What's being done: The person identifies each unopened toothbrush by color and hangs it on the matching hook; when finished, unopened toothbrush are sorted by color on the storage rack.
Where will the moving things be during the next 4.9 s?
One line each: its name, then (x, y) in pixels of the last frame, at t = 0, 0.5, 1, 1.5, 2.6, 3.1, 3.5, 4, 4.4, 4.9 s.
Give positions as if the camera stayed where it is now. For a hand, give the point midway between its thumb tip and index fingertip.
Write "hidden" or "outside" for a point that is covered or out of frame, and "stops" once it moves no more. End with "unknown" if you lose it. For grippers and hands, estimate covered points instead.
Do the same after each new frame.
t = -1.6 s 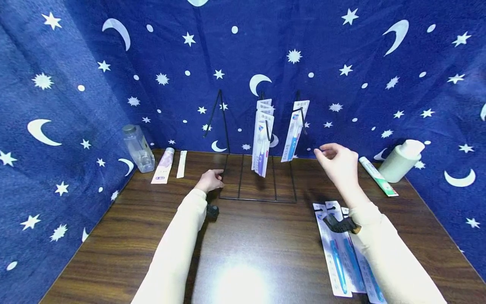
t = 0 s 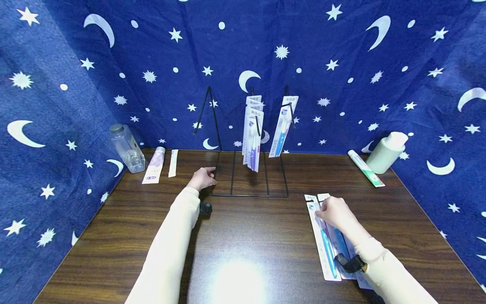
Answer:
packaged blue toothbrush: (322, 236) (321, 224) (320, 203) (305, 172) (283, 143) (283, 135) stops
right hand: (320, 217) (322, 205) (327, 189) (315, 169) (291, 140) (291, 130) (297, 139) (317, 176) (335, 204) (335, 215)

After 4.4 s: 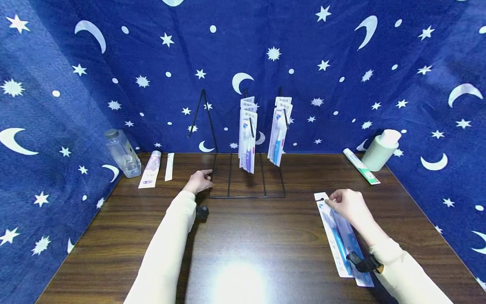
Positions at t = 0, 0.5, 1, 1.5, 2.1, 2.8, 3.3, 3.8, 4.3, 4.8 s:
packaged blue toothbrush: (333, 234) (334, 234) (333, 233) (331, 221) (323, 182) (291, 160) (283, 156) (277, 141) stops
right hand: (330, 203) (332, 214) (331, 215) (331, 199) (334, 177) (300, 151) (289, 144) (284, 132) (292, 136) (317, 169)

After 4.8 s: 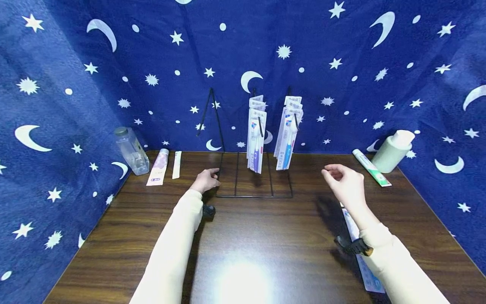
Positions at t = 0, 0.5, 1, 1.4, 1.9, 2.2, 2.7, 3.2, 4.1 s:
packaged blue toothbrush: (359, 242) (359, 242) (361, 244) (358, 244) (356, 242) (354, 238) (349, 216) (325, 181) (291, 155)
right hand: (327, 170) (351, 203) (360, 223) (358, 226) (354, 223) (354, 218) (355, 196) (337, 178) (300, 151)

